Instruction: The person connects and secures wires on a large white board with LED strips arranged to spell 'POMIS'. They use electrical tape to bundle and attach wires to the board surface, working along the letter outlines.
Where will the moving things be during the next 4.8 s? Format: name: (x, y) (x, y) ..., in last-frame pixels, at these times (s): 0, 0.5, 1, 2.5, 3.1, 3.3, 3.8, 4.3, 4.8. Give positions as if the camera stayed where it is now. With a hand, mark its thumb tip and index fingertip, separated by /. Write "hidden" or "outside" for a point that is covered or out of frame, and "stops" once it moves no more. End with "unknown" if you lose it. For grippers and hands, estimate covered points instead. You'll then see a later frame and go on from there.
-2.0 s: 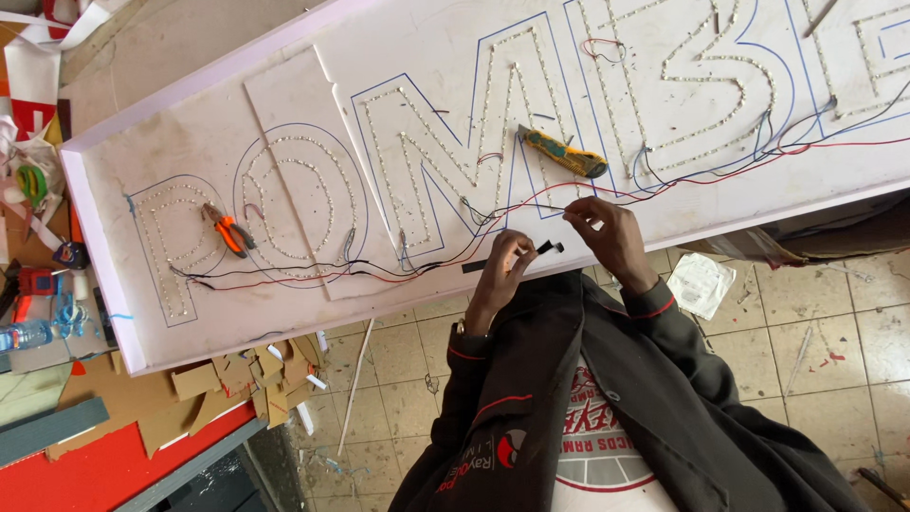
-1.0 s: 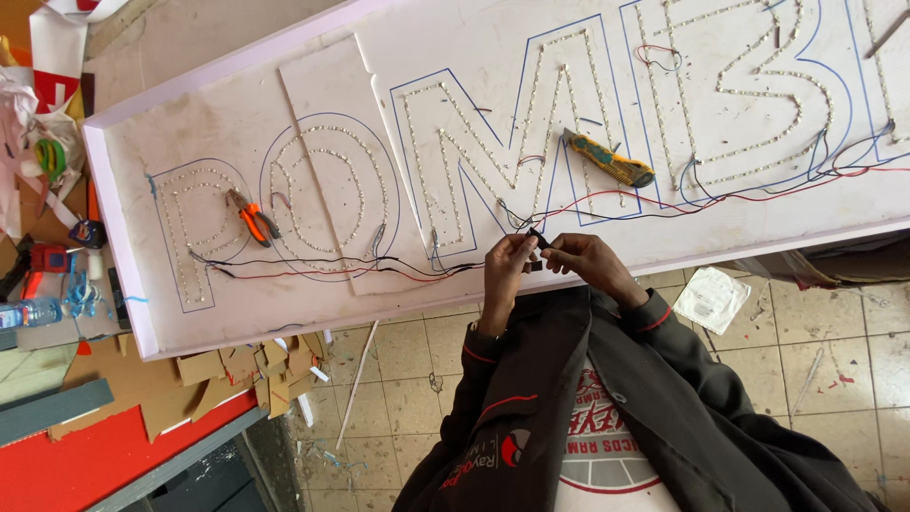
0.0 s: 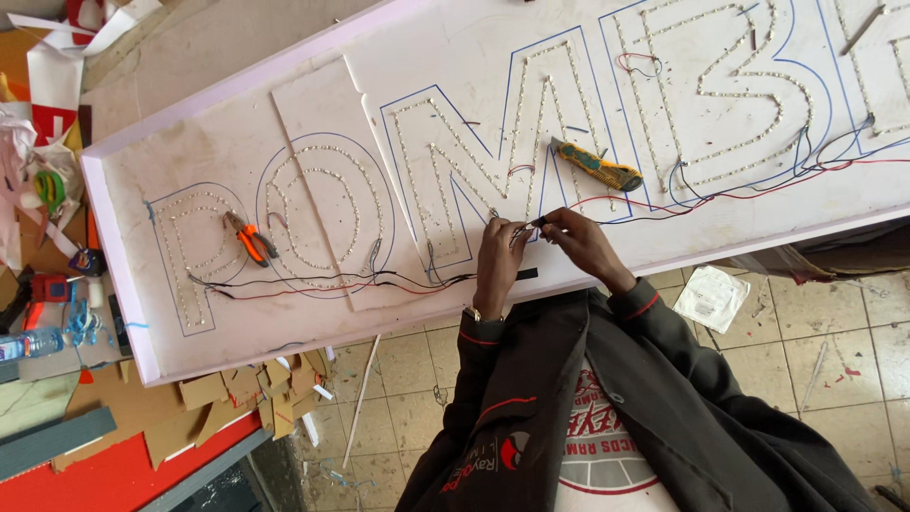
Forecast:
black electrical tape strip: (537, 223) (544, 211) (545, 202) (518, 227) (524, 233) (524, 231) (518, 232) (526, 217) (528, 209)
left hand: (530, 232)/(524, 227) (515, 223)/(520, 215) (514, 232)/(525, 230) (514, 228)/(515, 216) (510, 228)/(516, 224) (513, 226)/(519, 223) (516, 234)/(525, 231) (520, 228)/(522, 223) (530, 224)/(530, 222)
right hand: (543, 229)/(541, 222) (542, 214)/(536, 217) (547, 205)/(541, 211) (520, 228)/(517, 223) (528, 233)/(532, 238) (542, 220)/(536, 217) (526, 225)/(525, 221) (521, 214)/(525, 212) (523, 210)/(530, 206)

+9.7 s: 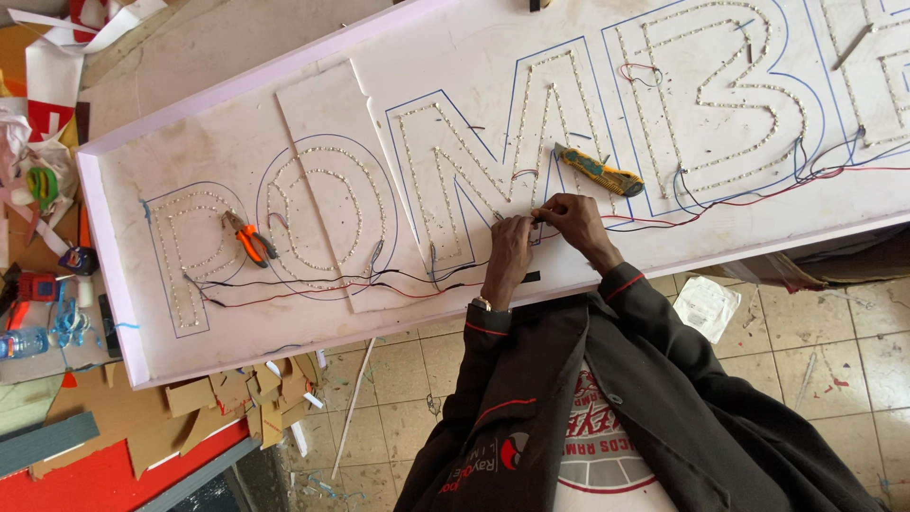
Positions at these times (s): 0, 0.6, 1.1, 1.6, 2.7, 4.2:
left hand: (529, 237)/(536, 226) (529, 226)/(535, 228) (528, 220)/(535, 227) (531, 227)/(530, 220) (531, 228)/(536, 225) (540, 274)/(539, 275)
right hand: (532, 213)/(540, 216) (548, 229)/(538, 212) (535, 227)/(537, 225) (536, 222)/(537, 213) (537, 228)/(538, 226) (558, 231)/(556, 228)

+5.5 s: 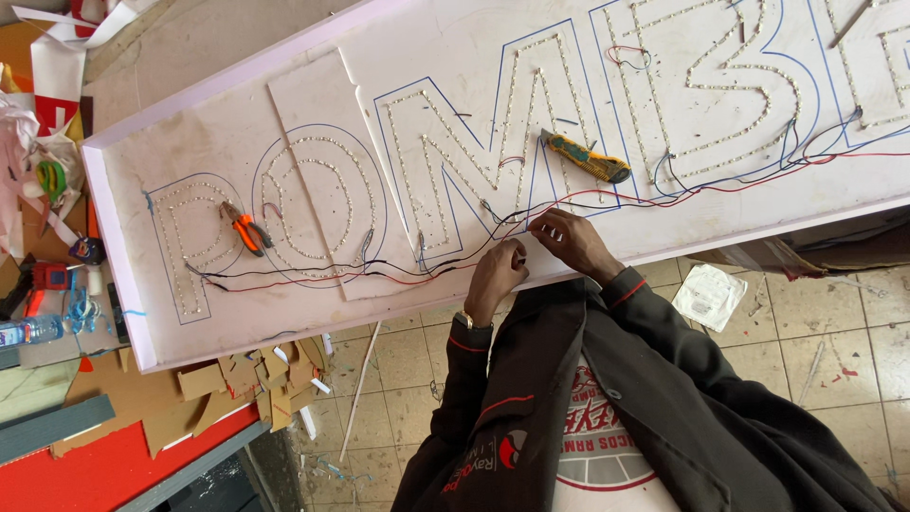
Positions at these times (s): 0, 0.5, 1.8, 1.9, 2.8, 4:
black electrical tape strip: (522, 260) hidden (526, 238) (525, 237) stops
left hand: (520, 269)/(521, 258) (524, 264)/(519, 261) (529, 238)/(528, 236) stops

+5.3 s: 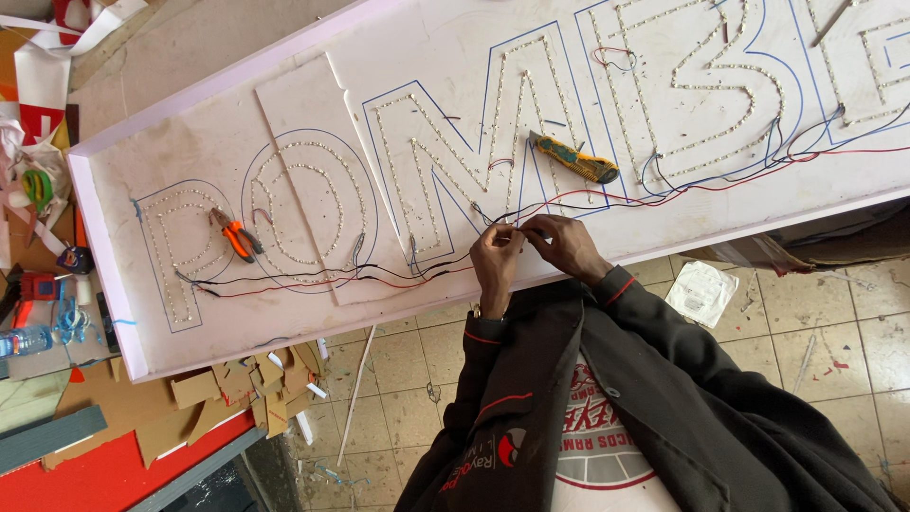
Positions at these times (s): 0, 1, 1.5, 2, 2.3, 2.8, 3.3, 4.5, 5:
black electrical tape strip: (518, 229) (520, 233) (515, 238) (517, 234) (529, 214) (512, 217) (519, 206) (512, 198) (496, 196)
red and black wires: (515, 220) (514, 223) (512, 225) (513, 225) (514, 223) (511, 217) (508, 214) (499, 205) (491, 208)
left hand: (518, 236)/(519, 233) (520, 234)/(520, 233) (511, 242)/(512, 245) (508, 237)/(515, 239) (509, 241)/(515, 229) (520, 234)/(516, 209) (507, 228)/(510, 219) (488, 205)/(494, 204) (490, 211)/(497, 209)
right hand: (524, 233)/(523, 229) (527, 234)/(523, 230) (518, 246)/(516, 248) (522, 236)/(518, 240) (528, 217)/(526, 226) (512, 218)/(515, 225) (520, 205)/(522, 220) (516, 199)/(508, 202) (498, 197)/(501, 205)

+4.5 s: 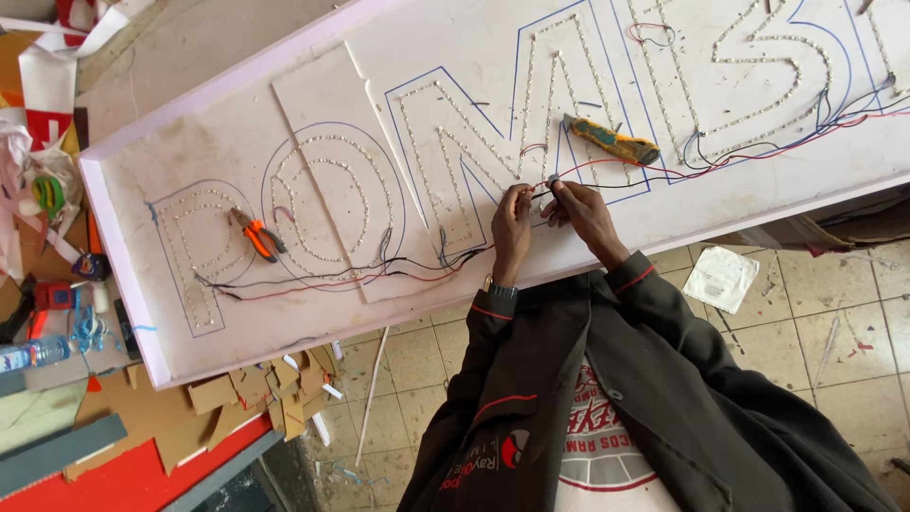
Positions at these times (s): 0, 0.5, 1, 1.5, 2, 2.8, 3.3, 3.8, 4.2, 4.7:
black electrical tape strip: (552, 182) (534, 181) (537, 180) (532, 192) (527, 196) (527, 201) (532, 207) (545, 209) stops
right hand: (557, 183)/(545, 187) (536, 182)/(538, 191) (539, 182)/(540, 191) (536, 196)/(539, 197) (534, 198)/(534, 194) (532, 197)/(533, 198) (538, 199)/(538, 206) (545, 207)/(547, 219) (554, 200)/(551, 187) (547, 201)/(540, 200)

